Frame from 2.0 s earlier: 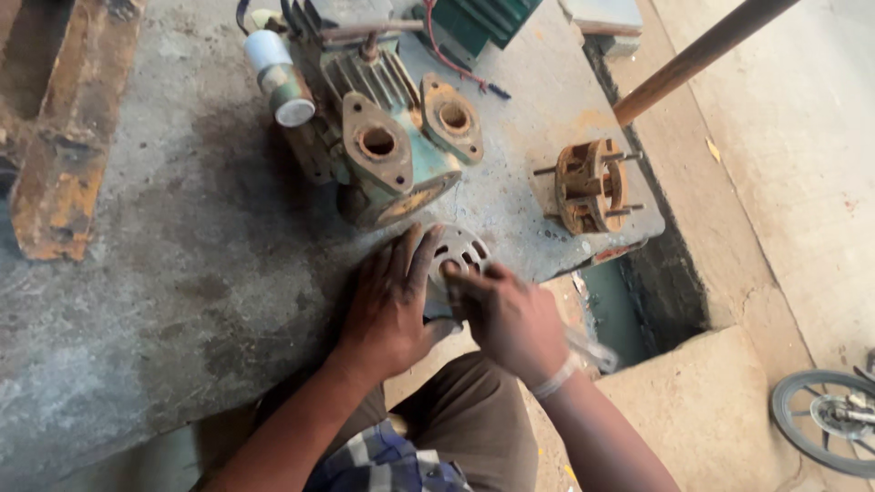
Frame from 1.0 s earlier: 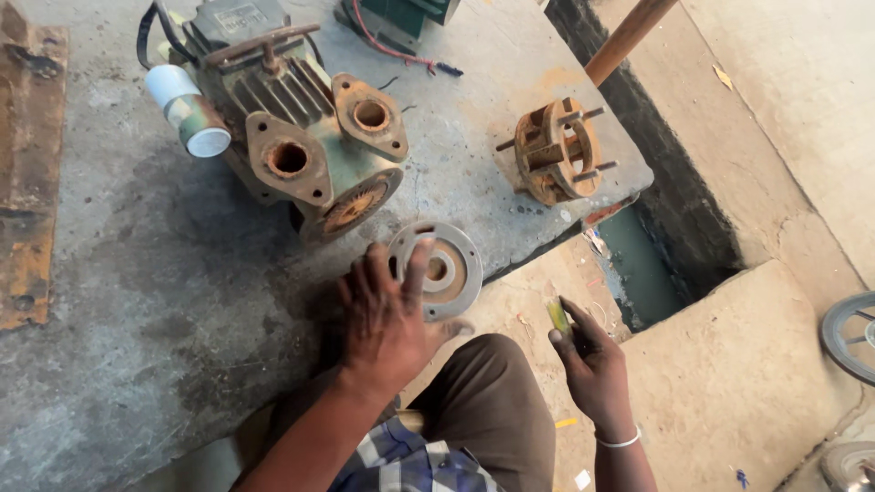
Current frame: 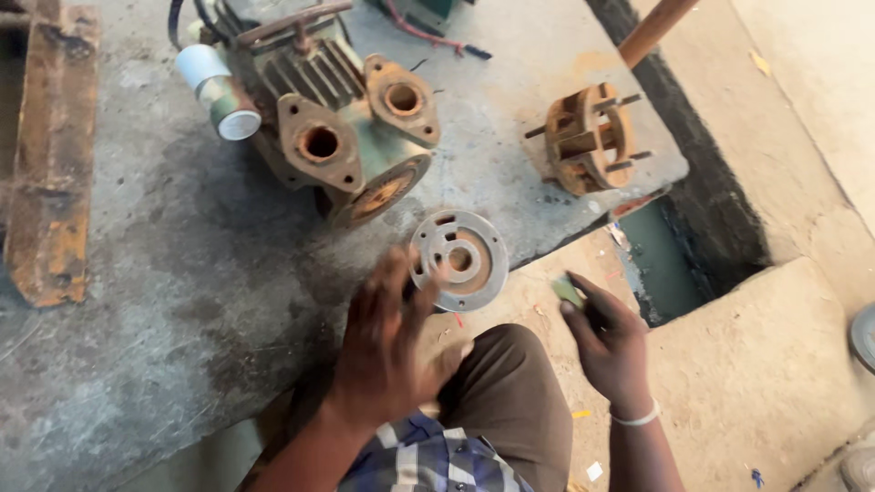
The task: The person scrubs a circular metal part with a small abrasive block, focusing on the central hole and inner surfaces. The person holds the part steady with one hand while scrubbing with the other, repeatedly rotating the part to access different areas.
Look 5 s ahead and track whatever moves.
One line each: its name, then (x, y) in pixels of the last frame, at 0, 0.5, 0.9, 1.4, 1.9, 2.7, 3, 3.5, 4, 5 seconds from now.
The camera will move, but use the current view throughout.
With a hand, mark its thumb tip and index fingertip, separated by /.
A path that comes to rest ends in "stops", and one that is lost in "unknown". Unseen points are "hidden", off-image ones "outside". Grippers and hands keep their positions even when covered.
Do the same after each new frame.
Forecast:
flat metal scraper blade with yellow-green tip: (567, 291) (498, 259) (488, 260) (484, 262) (479, 257) (479, 265) (477, 254) (480, 273) (477, 260) (471, 278)
left hand: (454, 350)/(437, 287) (487, 315)/(443, 219) (493, 308)/(442, 210) (490, 304)/(440, 211) (489, 307)/(439, 209) (487, 308)/(435, 213) (486, 309)/(434, 213) (482, 304)/(434, 212) (483, 303)/(433, 213) (471, 307)/(444, 203)
right hand: (563, 308)/(571, 277) (505, 279)/(499, 240) (502, 281)/(490, 246) (494, 288)/(485, 250) (500, 287)/(485, 261) (497, 282)/(482, 254) (498, 283)/(479, 252) (503, 303)/(485, 270) (502, 293)/(482, 259) (489, 303)/(471, 276)

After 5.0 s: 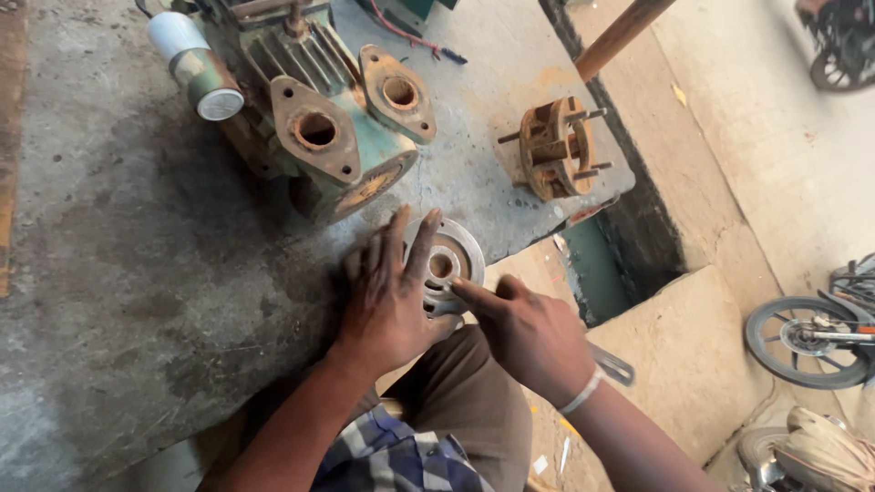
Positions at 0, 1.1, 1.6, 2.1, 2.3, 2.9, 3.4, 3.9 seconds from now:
flat metal scraper blade with yellow-green tip: (454, 288) (454, 281) (450, 284) (435, 280) (438, 280) (457, 298) stops
left hand: (452, 318)/(430, 211) (452, 313)/(422, 209) (449, 318)/(418, 210) (454, 320)/(416, 209) (450, 312)/(420, 207) (458, 328)/(436, 227) (459, 304)/(405, 219) (462, 311)/(410, 215)
right hand: (473, 315)/(453, 287) (469, 306)/(441, 272) (463, 305)/(437, 265) (459, 305)/(432, 267) (460, 311)/(433, 272) (482, 328)/(463, 296) (479, 325)/(456, 292) (475, 323)/(450, 291)

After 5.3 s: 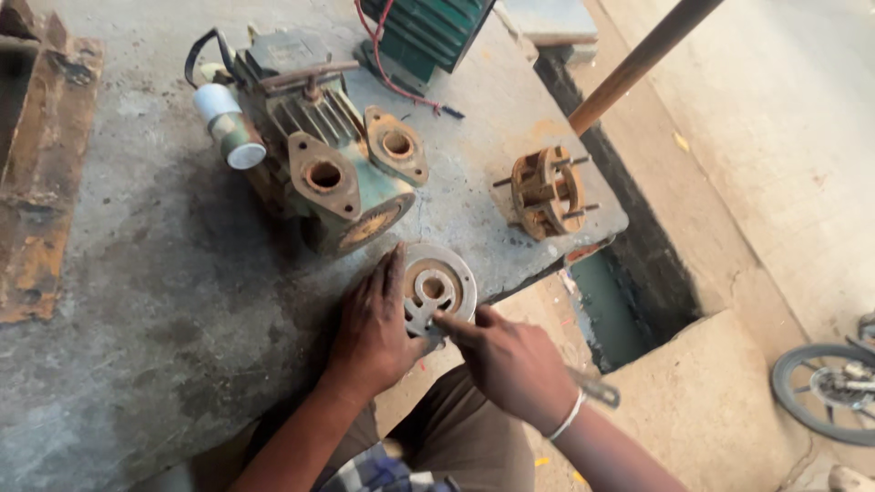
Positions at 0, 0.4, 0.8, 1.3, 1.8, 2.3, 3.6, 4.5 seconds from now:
flat metal scraper blade with yellow-green tip: (435, 323) (546, 312) (559, 395) (527, 352) (464, 295) (448, 293) (446, 285) (448, 284)
left hand: (436, 337)/(394, 239) (438, 337)/(394, 235) (444, 338)/(400, 239) (447, 346)/(407, 244) (455, 348)/(423, 249) (453, 333)/(406, 247) stops
right hand: (450, 338)/(423, 308) (552, 335)/(543, 308) (555, 407)/(563, 386) (523, 363)/(528, 342) (479, 317)/(469, 290) (463, 309)/(449, 285) (465, 299)/(446, 279) (467, 300)/(444, 273)

